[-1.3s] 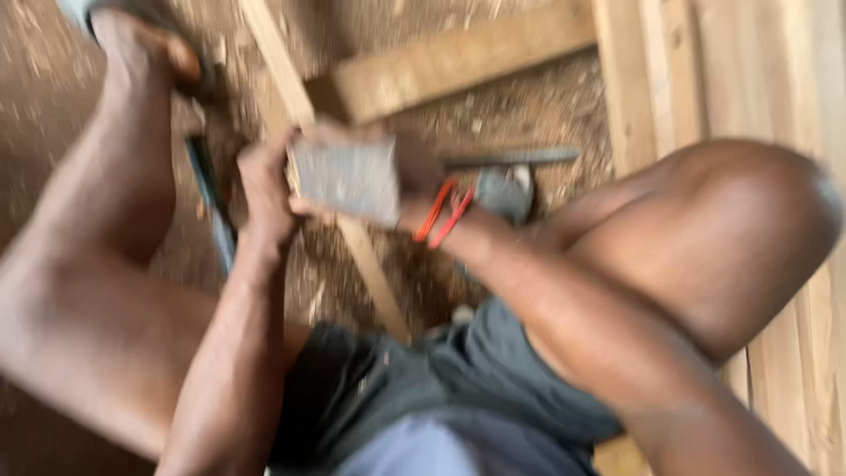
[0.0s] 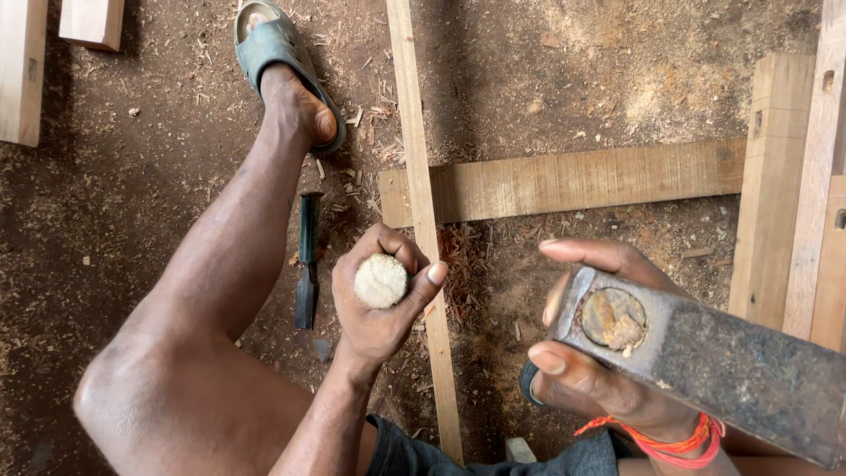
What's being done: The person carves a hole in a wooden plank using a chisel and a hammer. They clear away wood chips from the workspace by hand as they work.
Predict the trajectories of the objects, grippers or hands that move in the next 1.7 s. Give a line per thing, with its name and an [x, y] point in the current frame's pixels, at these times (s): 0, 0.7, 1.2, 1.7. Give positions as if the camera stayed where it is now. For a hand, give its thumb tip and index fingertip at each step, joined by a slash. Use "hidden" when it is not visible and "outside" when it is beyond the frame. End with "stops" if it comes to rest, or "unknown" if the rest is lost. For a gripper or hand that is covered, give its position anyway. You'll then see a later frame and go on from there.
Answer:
hammer with rectangular steel head: [701, 362] [805, 458] outside outside
chisel with bright green handle: [381, 282] [415, 337] [353, 219] [352, 203]
left hand: [441, 268]/[409, 274] [475, 331]/[457, 323] [381, 201]/[296, 168] [492, 330]/[481, 268]
right hand: [541, 346]/[555, 246] [587, 411]/[603, 281] outside/[641, 336] [764, 450]/[821, 364]

